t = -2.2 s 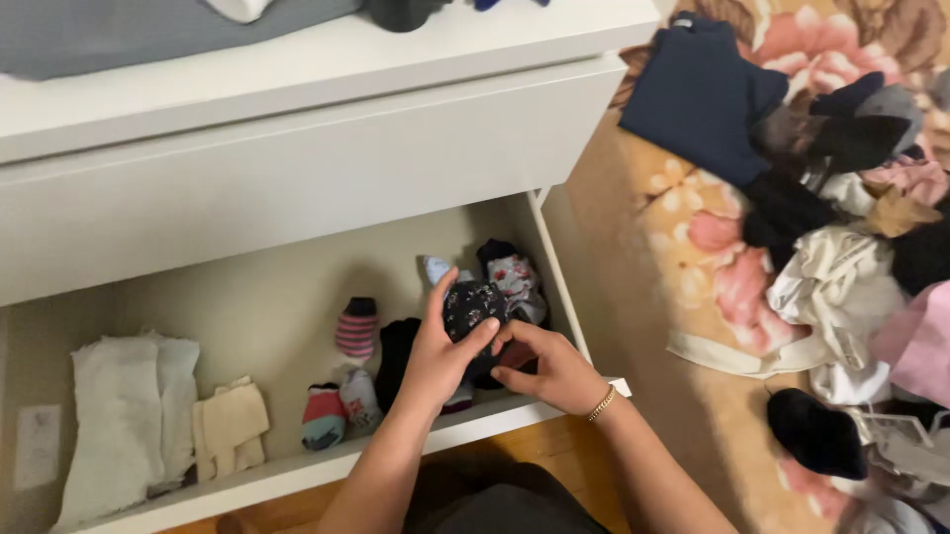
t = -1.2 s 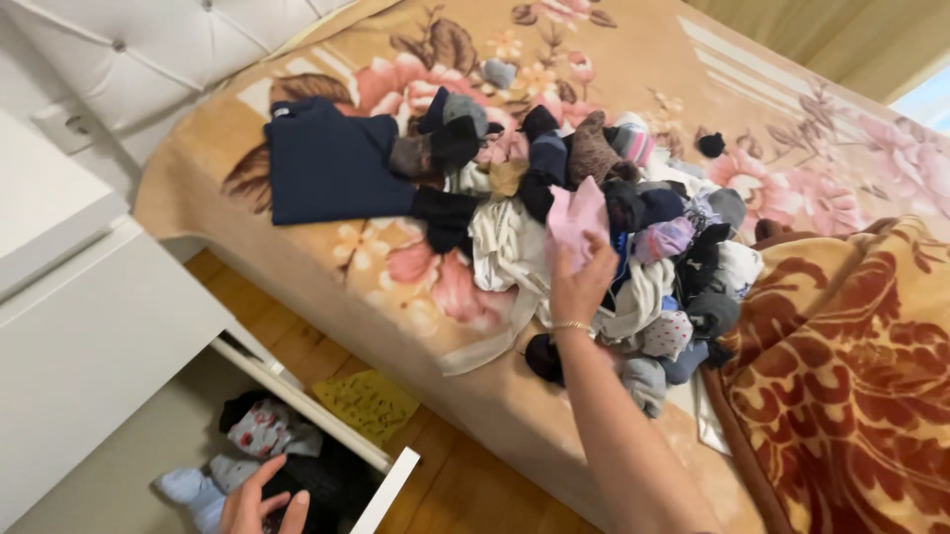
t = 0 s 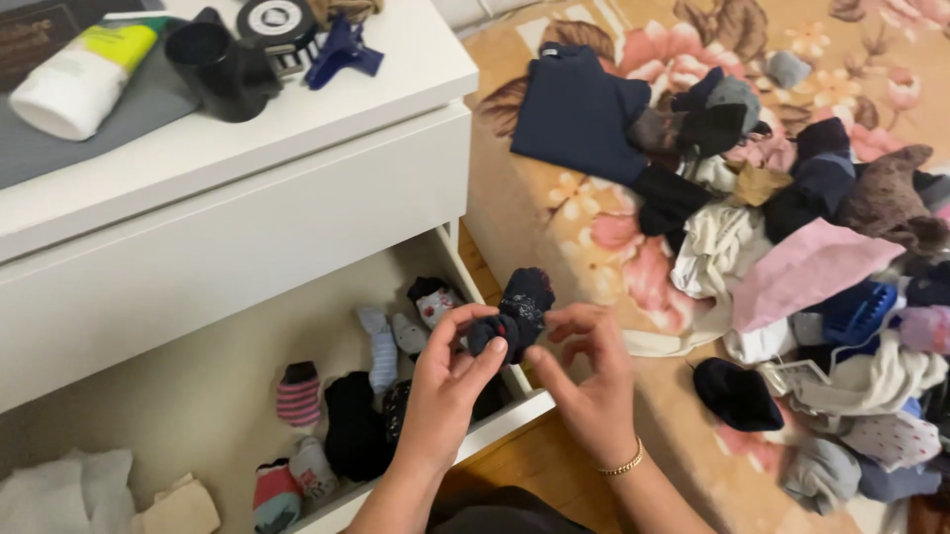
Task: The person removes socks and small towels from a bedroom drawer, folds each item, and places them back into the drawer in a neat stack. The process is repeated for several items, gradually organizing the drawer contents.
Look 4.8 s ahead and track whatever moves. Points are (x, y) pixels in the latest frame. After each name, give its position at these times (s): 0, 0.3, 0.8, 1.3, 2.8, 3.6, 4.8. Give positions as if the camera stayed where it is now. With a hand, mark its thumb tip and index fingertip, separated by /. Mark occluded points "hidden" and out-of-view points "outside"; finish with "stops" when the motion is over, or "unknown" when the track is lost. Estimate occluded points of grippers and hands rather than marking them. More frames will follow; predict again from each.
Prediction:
dark navy pair of socks: (512, 314) (464, 348) (479, 383) (438, 366) (459, 360) (438, 370) (455, 353)
left hand: (502, 343)/(495, 316) (444, 346)/(453, 334) (403, 339)/(422, 344) (295, 329)/(312, 358) (374, 353)/(384, 337) (370, 358)/(372, 342) (439, 389)/(444, 378)
right hand: (532, 348)/(551, 321) (496, 348)/(490, 347) (527, 351)/(502, 339) (547, 338)/(515, 317) (561, 307)/(547, 294) (474, 373)/(478, 409) (470, 376)/(461, 363)

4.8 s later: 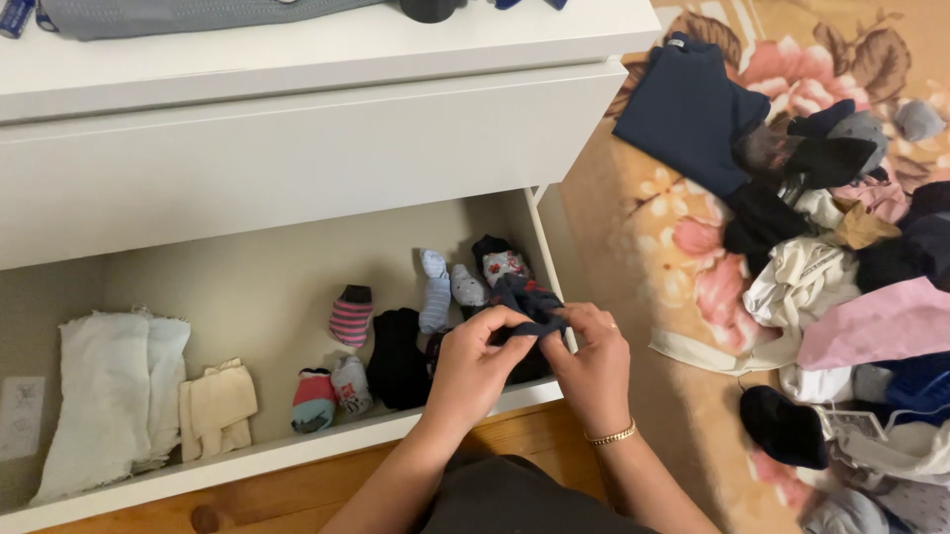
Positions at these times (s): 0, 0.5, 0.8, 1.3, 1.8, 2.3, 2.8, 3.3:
dark navy pair of socks: (527, 311) (519, 343) (523, 357) (400, 300) (402, 280) (394, 271) stops
pink cloth: (876, 326) (876, 326) (876, 326) (876, 326) (924, 321) (733, 281) (414, 293) (59, 377)
left hand: (532, 335)/(537, 327) (495, 299)/(501, 297) (495, 313)/(501, 312) (393, 291)/(389, 304) (451, 283)/(425, 260) (569, 306)/(586, 298) (392, 310)/(394, 273) (49, 409)/(13, 368)
right hand: (553, 334)/(547, 319) (542, 364)/(550, 363) (530, 371)/(534, 366) (562, 341)/(554, 331) (825, 352)/(837, 334) (693, 335)/(674, 314) (470, 390)/(459, 381) (385, 385)/(375, 375)

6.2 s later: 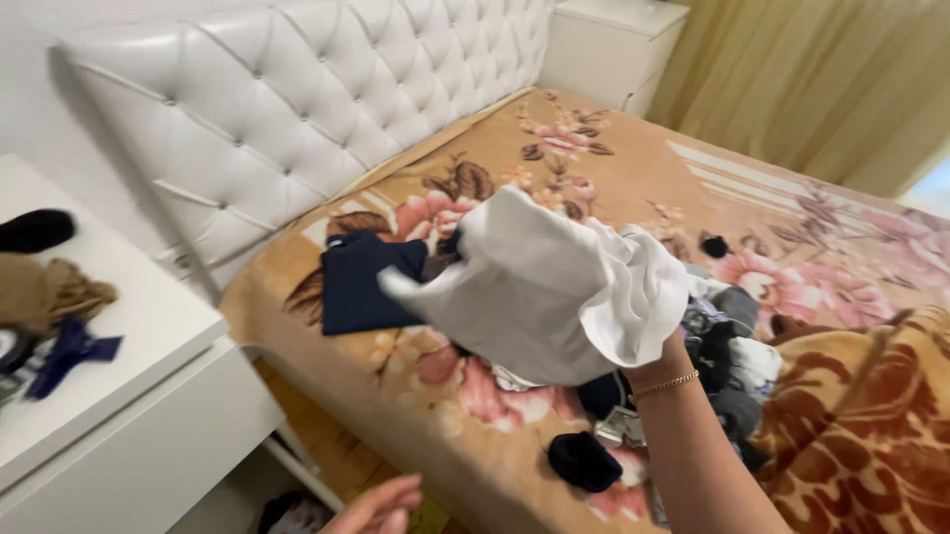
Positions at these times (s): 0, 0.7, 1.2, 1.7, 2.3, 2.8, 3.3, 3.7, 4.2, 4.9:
white undershirt: (542, 289) (417, 424) (299, 520) (172, 515) outside outside outside outside outside outside
left hand: (398, 520)/(413, 480) (310, 487)/(296, 429) (242, 525)/(251, 481) outside unknown
right hand: (598, 265)/(596, 251) (401, 351)/(396, 327) (289, 495)/(291, 385) (348, 329)/(334, 330) (291, 297)/(291, 290) (357, 206)/(363, 241) outside outside outside (137, 518)/(159, 494)

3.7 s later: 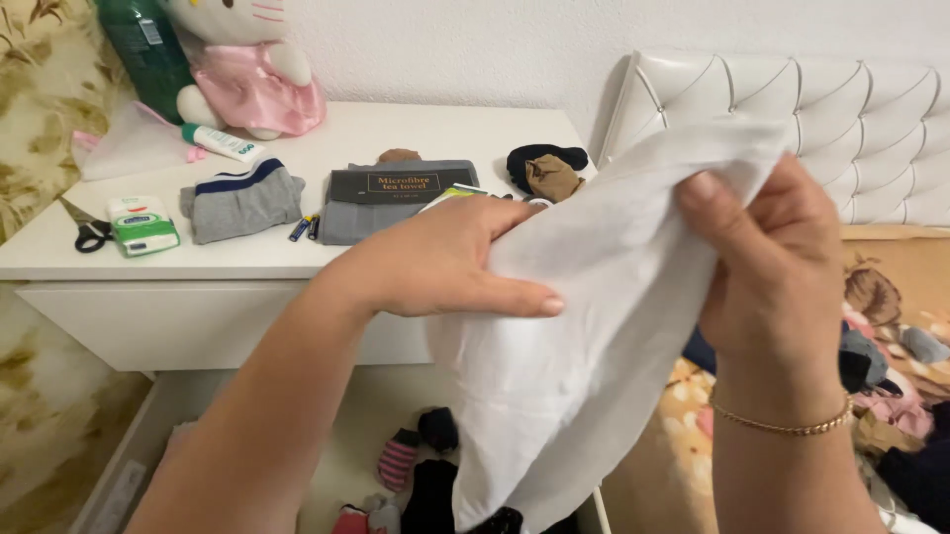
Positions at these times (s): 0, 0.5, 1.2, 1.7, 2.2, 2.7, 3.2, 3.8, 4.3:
white undershirt: (586, 326) (533, 264) outside (482, 447) (496, 376) (485, 419) (535, 461) (540, 491) outside
left hand: (555, 308)/(563, 272) (445, 176)/(415, 162) outside (439, 466)/(441, 466) (411, 335)/(376, 316) (420, 346)/(449, 345) (531, 391)/(554, 342) (473, 525)/(487, 514) outside
right hand: (692, 181)/(698, 172) (702, 99)/(704, 105) (590, 333)/(567, 334) (526, 456)/(530, 454) (579, 338)/(594, 327) (579, 496)/(587, 503) (536, 405)/(560, 389) outside/(682, 514) outside

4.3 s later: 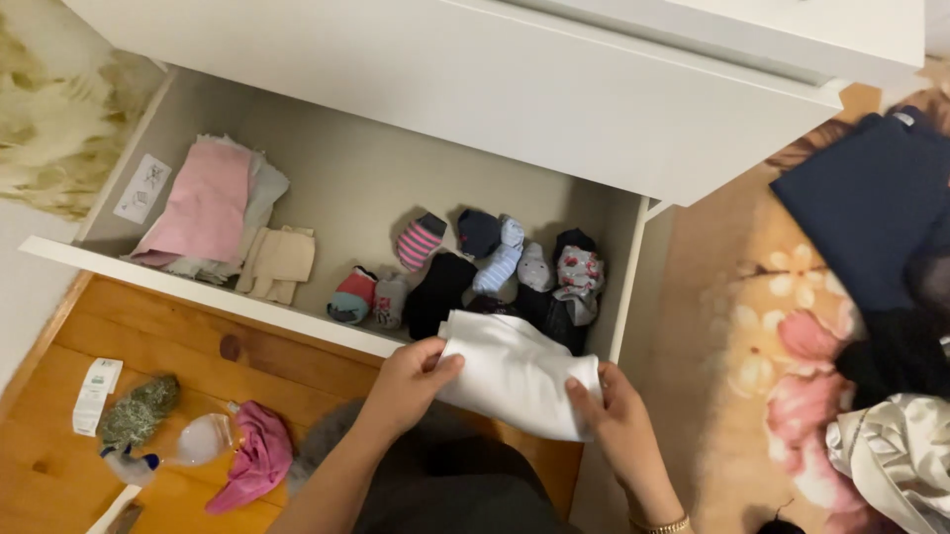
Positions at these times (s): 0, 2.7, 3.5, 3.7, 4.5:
white undershirt: (515, 374) outside (41, 153) (90, 160) (90, 160)
white upper dresser drawer: (460, 82) (26, 271) (79, 281) (81, 284) (292, 329)
left hand: (461, 360)/(461, 366) outside/(21, 261) outside/(37, 252) outside/(45, 253) (219, 317)/(214, 275)
right hand: (572, 381)/(572, 378) outside outside outside (125, 229)/(81, 132)

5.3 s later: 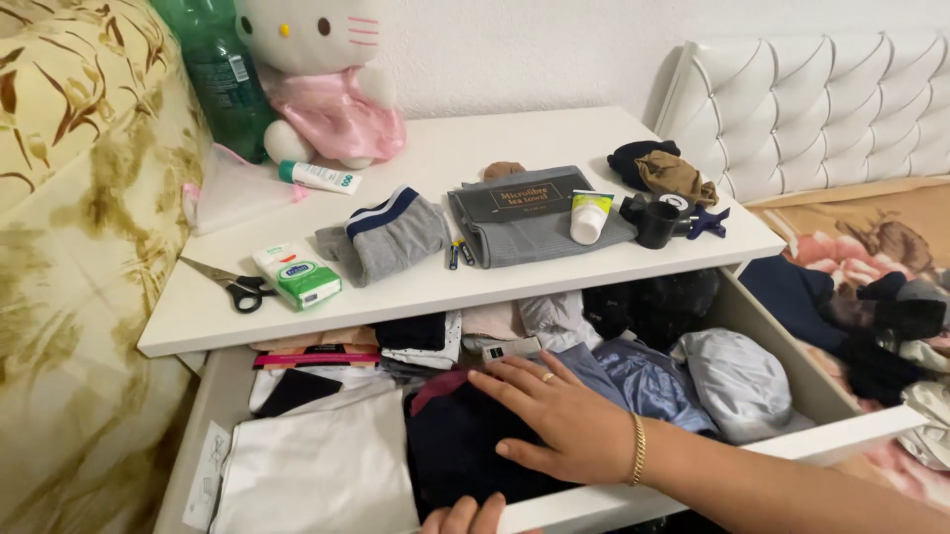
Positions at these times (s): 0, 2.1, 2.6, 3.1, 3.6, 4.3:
small off-white folded towel: hidden outside outside outside outside (589, 485)
white upper dresser drawer: (594, 501) (607, 313) (479, 314) stops
left hand: (533, 521)/(491, 486) (679, 328)/(652, 312) (565, 314)/(542, 323) unknown

